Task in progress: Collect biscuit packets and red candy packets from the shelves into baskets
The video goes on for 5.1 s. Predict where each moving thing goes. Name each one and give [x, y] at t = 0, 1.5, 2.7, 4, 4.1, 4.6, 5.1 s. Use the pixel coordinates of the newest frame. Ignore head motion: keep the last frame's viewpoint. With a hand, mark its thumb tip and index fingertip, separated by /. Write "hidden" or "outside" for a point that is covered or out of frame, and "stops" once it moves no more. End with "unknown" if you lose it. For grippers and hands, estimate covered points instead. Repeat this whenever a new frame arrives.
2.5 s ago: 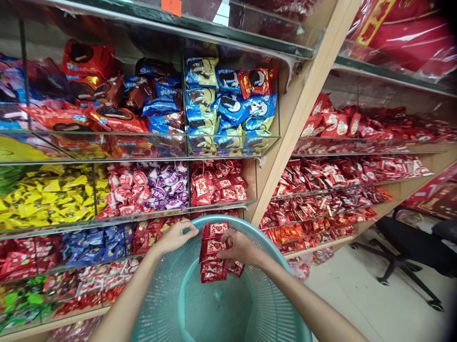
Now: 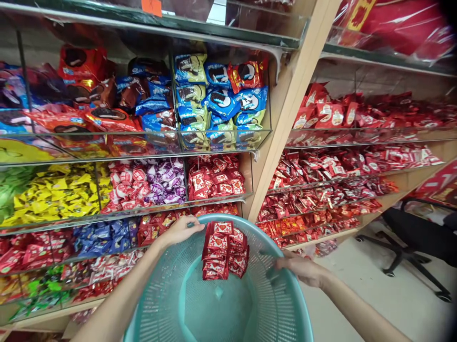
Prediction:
teal plastic basket: [218, 290] [198, 308] [189, 297] [186, 307] [186, 307] [186, 309] [183, 310]
orange-red candy packet: hidden hidden hidden [163, 285] [163, 284] [169, 278] [171, 274]
right hand: [275, 268]/[266, 262] [258, 311]/[261, 315] [233, 224]/[226, 212] [166, 278]/[162, 278] [166, 278]/[161, 277] [171, 269]/[170, 268] [159, 298]/[158, 295]

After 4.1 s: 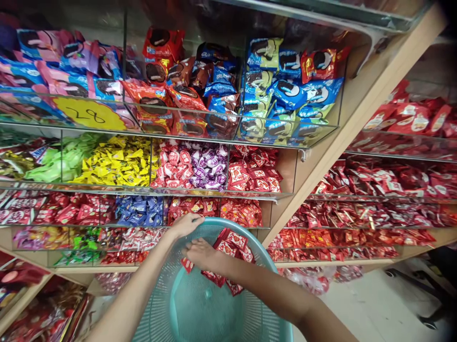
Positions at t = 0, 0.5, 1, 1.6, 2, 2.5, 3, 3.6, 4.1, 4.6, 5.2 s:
orange-red candy packet: [188, 263] [192, 259] [193, 257] [198, 256] stops
orange-red candy packet: hidden hidden hidden hidden hidden [238, 212] [187, 258] [197, 252] stops
right hand: [192, 258]/[187, 256] [195, 251]/[194, 251] [182, 275]/[181, 272] [233, 221]/[229, 216] [248, 221]/[253, 209] [238, 222]/[240, 207] [196, 254]/[191, 249] [180, 270]/[179, 266] [187, 270]/[185, 263] [219, 221]/[214, 216] [242, 213]/[249, 205]

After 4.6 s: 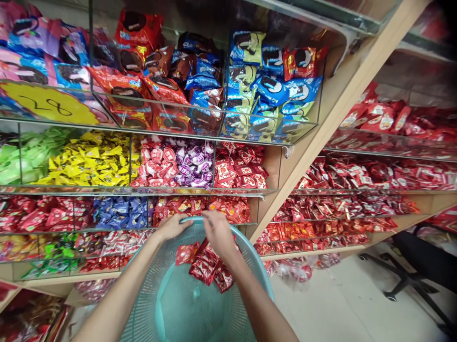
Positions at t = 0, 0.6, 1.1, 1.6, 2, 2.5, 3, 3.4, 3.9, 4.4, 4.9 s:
orange-red candy packet: hidden hidden [233, 208] [230, 210] [228, 209] [191, 242] [188, 246] [189, 242] [187, 247] stops
left hand: [194, 222]/[191, 226] [194, 220]/[191, 224] [194, 221]/[191, 226] [194, 221]/[191, 226] [195, 222]/[190, 227] [190, 213]/[187, 229] stops
right hand: [206, 220]/[201, 215] [231, 211]/[238, 203] [229, 208]/[238, 203] [227, 206]/[228, 204] [233, 206]/[233, 206] [197, 233]/[189, 235] [197, 231]/[192, 232] [179, 258]/[179, 258] [178, 263]/[180, 258] [241, 210]/[234, 203] [242, 212]/[237, 204]

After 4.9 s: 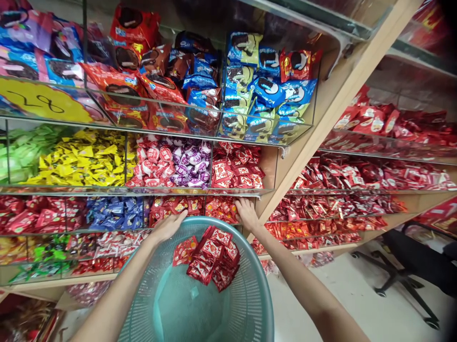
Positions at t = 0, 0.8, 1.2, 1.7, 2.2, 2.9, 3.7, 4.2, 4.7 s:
orange-red candy packet: hidden hidden [238, 211] [209, 227] [185, 243] [189, 243] [183, 252] [187, 248] [187, 248]
right hand: [238, 212]/[234, 204] [232, 212]/[237, 211] [242, 206]/[241, 207] [218, 219]/[219, 216] [193, 231]/[186, 236] [173, 257]/[173, 255] [179, 248]/[178, 247] [233, 208]/[232, 208] [230, 214]/[237, 208]

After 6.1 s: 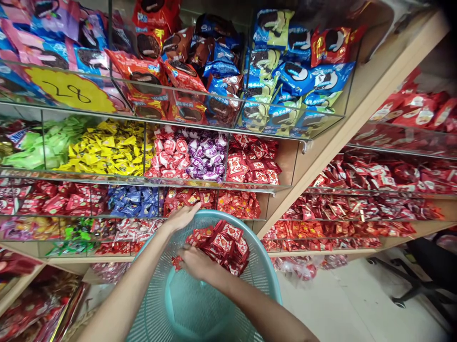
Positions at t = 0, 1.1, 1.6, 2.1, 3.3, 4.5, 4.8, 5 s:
orange-red candy packet: [178, 261] [188, 257] [190, 255] [194, 264] stops
orange-red candy packet: hidden hidden hidden [232, 203] [189, 250] [180, 253] [179, 261] [179, 261]
right hand: [182, 261]/[179, 260] [182, 272]/[179, 267] [184, 268]/[181, 263] [233, 206]/[230, 202] [196, 250]/[185, 243] [176, 271]/[175, 267] [214, 216]/[210, 213] [250, 205]/[249, 203]

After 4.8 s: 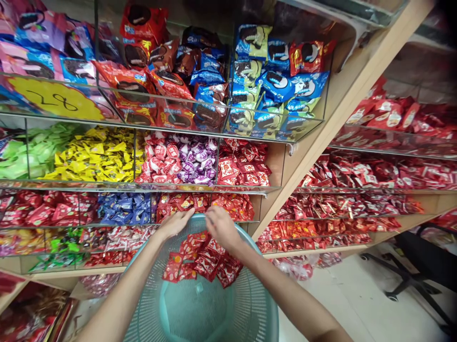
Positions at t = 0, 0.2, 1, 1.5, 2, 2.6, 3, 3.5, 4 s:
orange-red candy packet: hidden hidden [251, 208] [225, 215] [206, 237] [188, 251] [174, 257] [173, 259] [176, 262]
right hand: [207, 220]/[204, 218] [243, 208]/[243, 205] [253, 207]/[251, 201] [234, 224]/[226, 217] [228, 242]/[219, 235] [189, 255]/[185, 255] [161, 279]/[163, 278] [164, 277]/[165, 274] [187, 240]/[186, 239]

